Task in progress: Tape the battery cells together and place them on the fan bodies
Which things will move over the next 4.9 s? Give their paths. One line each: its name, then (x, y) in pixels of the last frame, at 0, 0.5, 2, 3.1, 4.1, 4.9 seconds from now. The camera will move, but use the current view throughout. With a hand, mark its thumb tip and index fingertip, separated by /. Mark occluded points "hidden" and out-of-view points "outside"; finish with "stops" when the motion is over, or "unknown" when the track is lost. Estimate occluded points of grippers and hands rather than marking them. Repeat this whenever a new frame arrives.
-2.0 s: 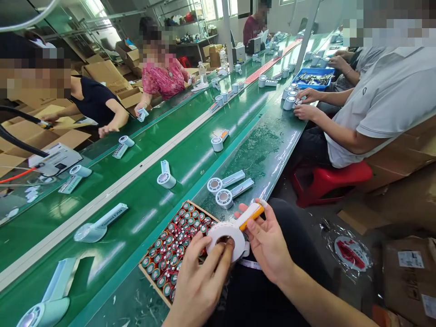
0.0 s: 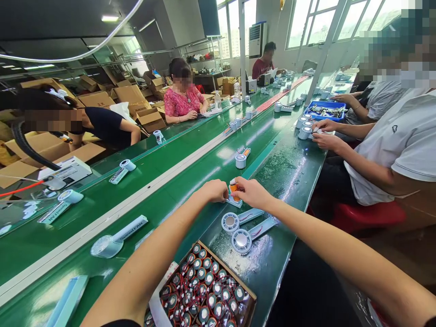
white tape roll: (161, 302) (161, 302) (168, 302) hidden (205, 324) outside
light blue fan body: (230, 200) (227, 194) (234, 166) stops
orange battery cell: (234, 191) (234, 193) (223, 168) stops
left hand: (226, 202)/(223, 199) (228, 191)/(224, 190) (154, 308)/(166, 287) unknown
right hand: (232, 194)/(232, 189) (233, 198)/(233, 193) (350, 258)/(346, 252) outside outside (340, 317)/(320, 314)

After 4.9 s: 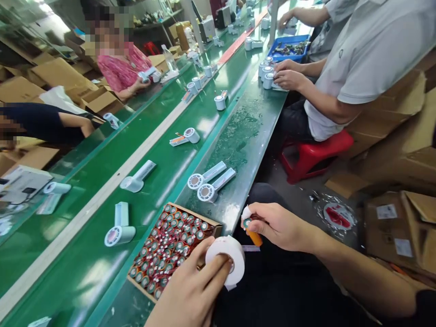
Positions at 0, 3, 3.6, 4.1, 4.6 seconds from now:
light blue fan body: (137, 177) (200, 172) (199, 168) (191, 164) (187, 152)
orange battery cell: (253, 233) hidden (201, 163) (200, 146) (199, 127)
left hand: (212, 281)/(232, 265) (187, 178)/(185, 175) (188, 166)/(185, 164) (184, 155)/(182, 156) (177, 151)/(173, 150)

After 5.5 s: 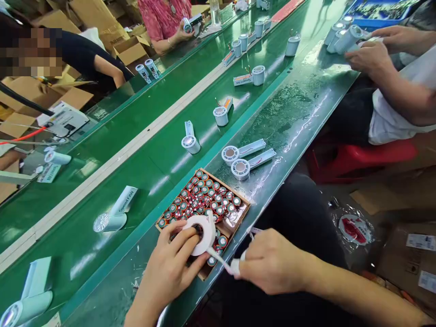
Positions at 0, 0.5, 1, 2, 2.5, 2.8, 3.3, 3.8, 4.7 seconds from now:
white tape roll: (200, 234) (195, 232) (212, 229) (205, 225) (192, 228) (192, 228) hidden hidden hidden
light blue fan body: (190, 139) (190, 139) (190, 139) (190, 139) (207, 117) (222, 108) (231, 116) (226, 114) (229, 99)
orange battery cell: hidden hidden (269, 230) outside (422, 182) (346, 139) (256, 89) (234, 107) (220, 95)
left hand: (204, 250)/(203, 239) (197, 246)/(196, 238) (207, 247)/(217, 238) (221, 246)/(228, 235) (209, 117)/(201, 121) (220, 122)/(215, 121) (230, 120)/(224, 121) (229, 110)/(225, 112) (213, 130)/(212, 120)
right hand: (237, 278)/(246, 276) (231, 213)/(235, 208) (258, 230)/(260, 215) (397, 137)/(410, 132) (388, 190)/(389, 184) unknown

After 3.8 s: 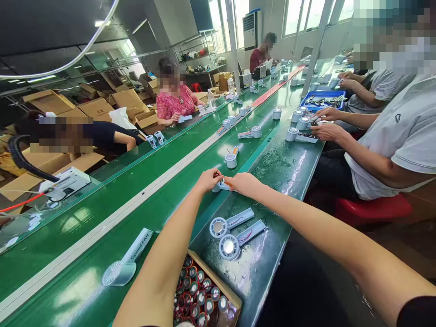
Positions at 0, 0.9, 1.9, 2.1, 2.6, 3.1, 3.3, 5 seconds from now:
white tape roll: hidden hidden (170, 319) (187, 315) (189, 319) outside outside outside
light blue fan body: (221, 185) (231, 164) stops
light blue fan body: (126, 262) (126, 262) (126, 262) (126, 262) (126, 262) (126, 262) (126, 262) (198, 219)
orange battery cell: (228, 183) (220, 163) stops
left hand: (225, 176)/(222, 177) (208, 204)/(208, 193) outside outside outside outside outside (198, 215)/(196, 214)
right hand: (231, 188)/(228, 181) (296, 221)/(289, 212) outside (233, 324)/(232, 307) (230, 315)/(233, 311) outside outside/(249, 324) unknown

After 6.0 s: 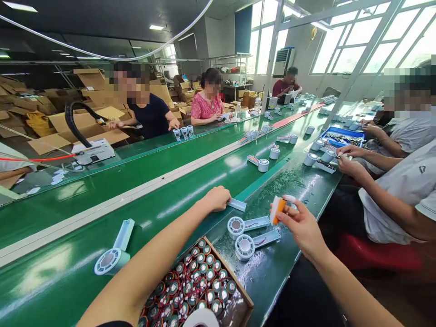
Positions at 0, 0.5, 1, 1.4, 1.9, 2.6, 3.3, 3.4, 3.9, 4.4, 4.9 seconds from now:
white tape roll: (201, 320) (201, 320) (201, 320) (201, 320) (201, 320) (201, 320) (185, 320) (171, 315) outside outside outside
light blue fan body: (233, 203) (234, 199) (232, 197) (230, 196) (233, 193) (260, 169) stops
orange battery cell: (278, 210) (239, 194) (236, 193) hidden hidden (259, 161) stops
orange battery cell: hidden hidden hidden hidden hidden hidden hidden hidden hidden (265, 316) outside
left hand: (229, 205)/(228, 203) (234, 196)/(231, 193) (239, 191)/(235, 189) (241, 189)/(237, 187) (244, 187)/(241, 185) (227, 224)/(230, 216) outside outside outside outside outside
right hand: (278, 212)/(281, 197) (241, 202)/(237, 195) (239, 203)/(236, 195) (236, 196)/(238, 193) (237, 197)/(240, 195) (320, 276)/(311, 260) outside outside (245, 290)/(238, 286) outside/(282, 317) outside

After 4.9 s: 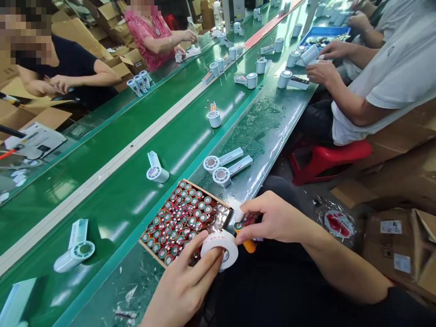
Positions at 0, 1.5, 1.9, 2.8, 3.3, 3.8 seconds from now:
white tape roll: (219, 250) (178, 230) stops
light blue fan body: (156, 169) (163, 159) (192, 141) (192, 142) (191, 140) (202, 138)
orange battery cell: (246, 239) (326, 174) (294, 139) (186, 128) (189, 133) (182, 127)
left hand: (210, 265)/(222, 260) (167, 161)/(161, 161) (194, 149)/(190, 149) (195, 137)/(194, 140) (195, 133)/(192, 135) (203, 134)/(199, 134)
right hand: (233, 245)/(247, 234) (320, 180)/(321, 173) (303, 151)/(308, 142) (201, 138)/(198, 135) (203, 145)/(199, 143) (218, 142)/(211, 140)

